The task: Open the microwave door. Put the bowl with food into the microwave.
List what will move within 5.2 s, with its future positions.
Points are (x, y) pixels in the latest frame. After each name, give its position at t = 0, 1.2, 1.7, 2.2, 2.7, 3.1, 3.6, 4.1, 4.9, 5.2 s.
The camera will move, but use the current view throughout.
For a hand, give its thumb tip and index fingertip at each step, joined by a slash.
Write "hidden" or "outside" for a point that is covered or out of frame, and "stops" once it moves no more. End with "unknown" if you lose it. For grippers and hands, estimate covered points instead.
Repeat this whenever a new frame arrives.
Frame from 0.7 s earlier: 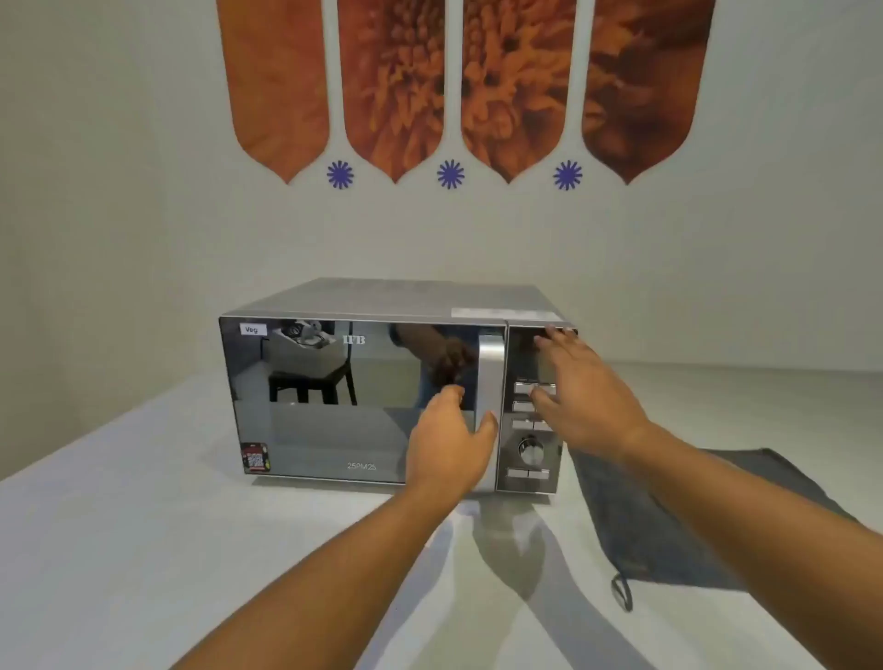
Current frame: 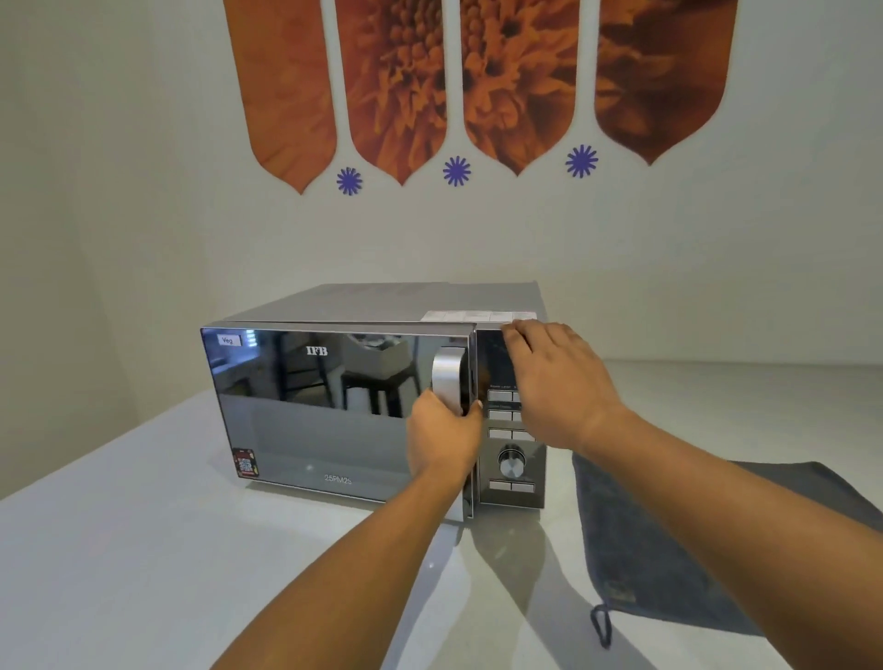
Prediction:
microwave door: (338, 414) (198, 505) (105, 512) stops
glass bowl with yellow food: hidden (722, 507) (722, 507) (722, 507) (722, 507) (723, 509) (667, 532) (433, 496) (367, 411) (378, 394)
left hand: (476, 401)/(457, 406) outside outside/(335, 584) (487, 665)/(462, 593) (491, 664)/(463, 591) (494, 659)/(465, 584) (505, 662)/(467, 584) (441, 560)/(400, 462) (375, 442)/(343, 397) (379, 412)/(354, 384)
right hand: (531, 390)/(509, 326) (453, 563)/(485, 478) (478, 650)/(509, 575) outside/(537, 623) (650, 580)/(650, 526) (726, 531)/(734, 499) (678, 576)/(690, 570) (446, 538)/(458, 519) (360, 435)/(386, 382) (401, 387)/(391, 384)

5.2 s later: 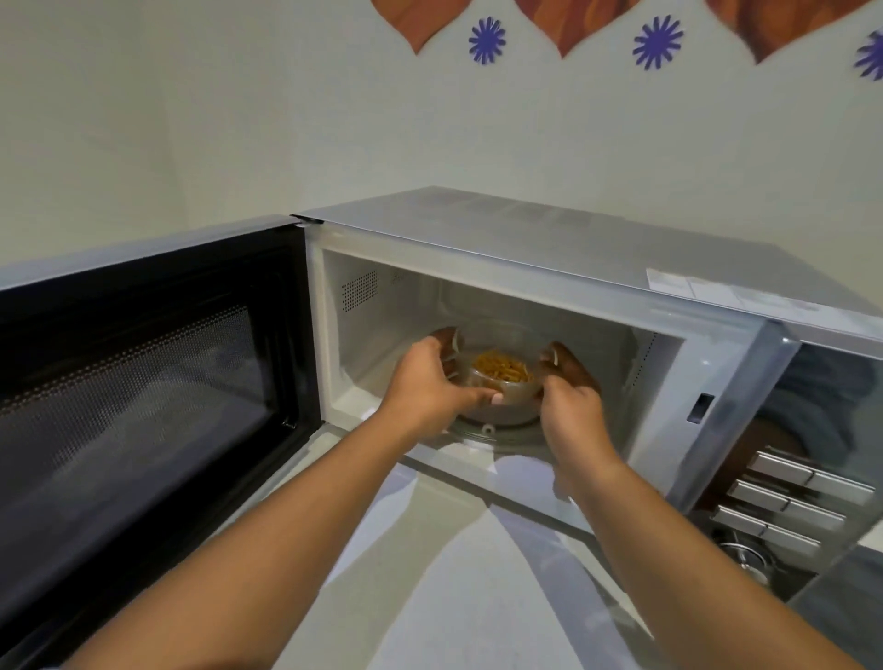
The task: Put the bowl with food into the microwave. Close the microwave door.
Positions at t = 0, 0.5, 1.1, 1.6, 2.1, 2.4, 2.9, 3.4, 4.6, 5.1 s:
microwave door: (138, 428) (138, 428) (138, 428) (138, 428) (138, 428) (138, 428) (138, 428) (138, 428) (431, 409) (441, 375)
left hand: (502, 400)/(471, 348) (500, 381)/(468, 338) (505, 378)/(472, 341) (503, 375)/(461, 316) (518, 571)/(482, 487) outside/(467, 610) outside/(452, 661) unknown
right hand: (540, 369)/(523, 358) (536, 356)/(537, 339) (542, 354)/(539, 345) (527, 342)/(535, 324) (563, 552)/(557, 511) outside/(565, 631) outside/(566, 649) outside/(556, 627) outside (735, 484)/outside

